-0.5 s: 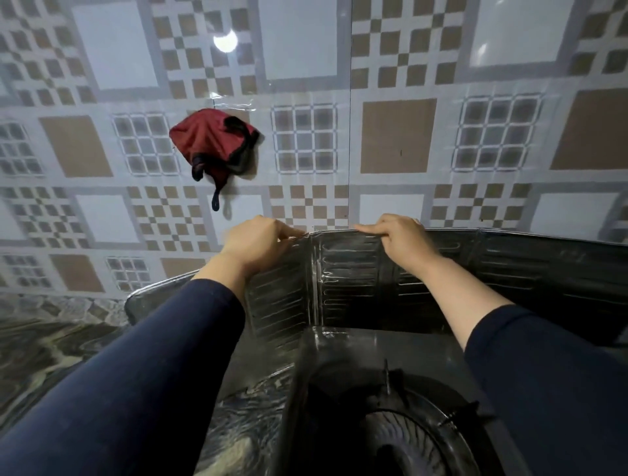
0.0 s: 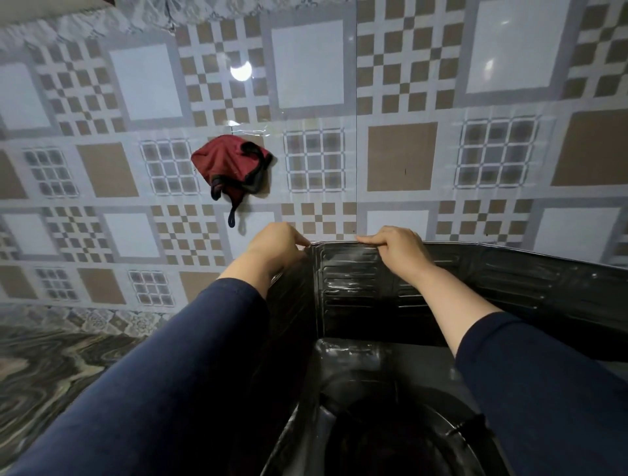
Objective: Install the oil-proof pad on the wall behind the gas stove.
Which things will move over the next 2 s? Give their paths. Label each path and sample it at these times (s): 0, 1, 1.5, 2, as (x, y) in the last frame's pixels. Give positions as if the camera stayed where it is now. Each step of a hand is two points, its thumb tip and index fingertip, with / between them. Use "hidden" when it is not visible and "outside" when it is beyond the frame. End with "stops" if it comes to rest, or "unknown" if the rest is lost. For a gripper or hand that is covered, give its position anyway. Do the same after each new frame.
left hand: (309, 255)/(308, 245) (310, 264)/(312, 249) (321, 259)/(323, 247) (321, 253)/(318, 243)
right hand: (385, 239)/(356, 235) (382, 243)/(356, 241) (387, 241)/(365, 238) (364, 247)/(354, 235)

